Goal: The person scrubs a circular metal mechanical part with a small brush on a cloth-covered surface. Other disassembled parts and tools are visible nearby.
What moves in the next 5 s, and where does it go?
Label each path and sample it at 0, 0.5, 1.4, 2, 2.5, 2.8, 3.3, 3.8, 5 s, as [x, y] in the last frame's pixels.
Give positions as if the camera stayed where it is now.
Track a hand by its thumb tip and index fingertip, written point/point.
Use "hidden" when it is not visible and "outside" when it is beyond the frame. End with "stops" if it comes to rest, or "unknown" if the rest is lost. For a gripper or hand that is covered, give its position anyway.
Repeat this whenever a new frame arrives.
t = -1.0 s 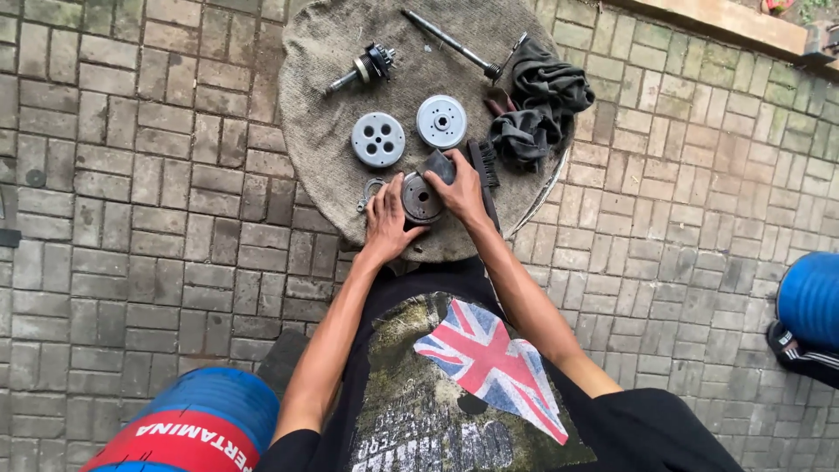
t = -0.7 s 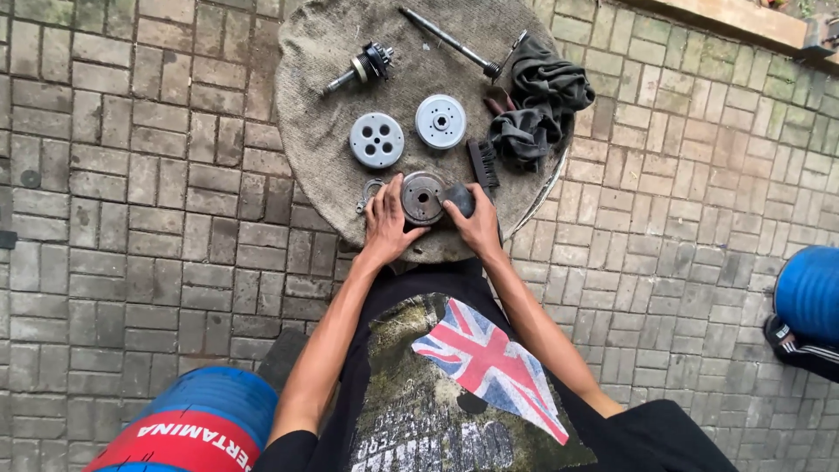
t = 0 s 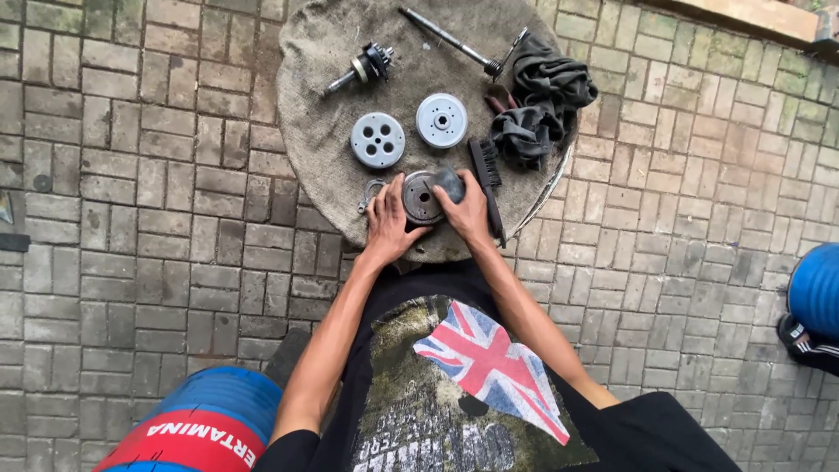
small dark gray scrubbing pad: [447, 184] [443, 177] [452, 189] [452, 188] [456, 196] [440, 169] [440, 168] [443, 175] [436, 168]
right hand: [434, 187]/[451, 173] [430, 180]/[448, 167] [437, 191]/[454, 180] [435, 192]/[452, 183] [440, 199]/[457, 189] [424, 174]/[442, 166] [424, 174]/[443, 164] [426, 181]/[445, 169] [421, 174]/[436, 161]

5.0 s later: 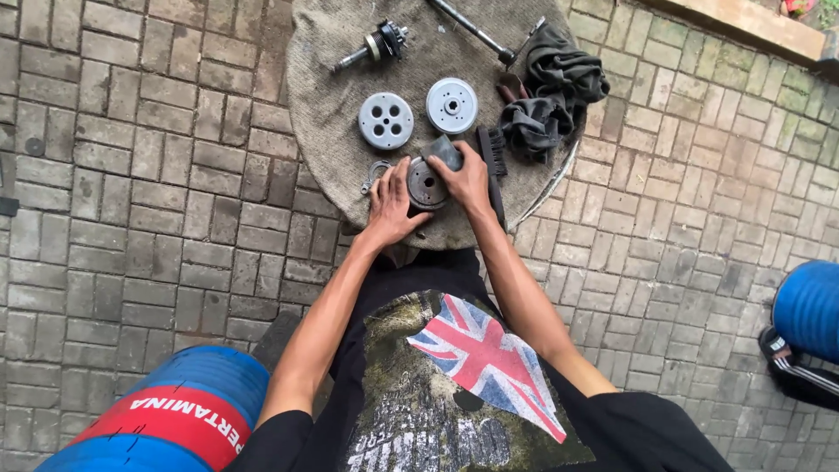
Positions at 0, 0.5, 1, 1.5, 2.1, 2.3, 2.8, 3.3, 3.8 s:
small dark gray scrubbing pad: [443, 153] [443, 154] [451, 170] [457, 180] [455, 173] [445, 151] [448, 153] [457, 163] [458, 173]
right hand: [428, 158]/[444, 146] [428, 159]/[444, 138] [433, 173]/[451, 150] [442, 184]/[460, 162] [439, 175]/[458, 156] [430, 154]/[449, 137] [432, 155]/[451, 145] [440, 164]/[458, 158] [442, 173]/[458, 164]

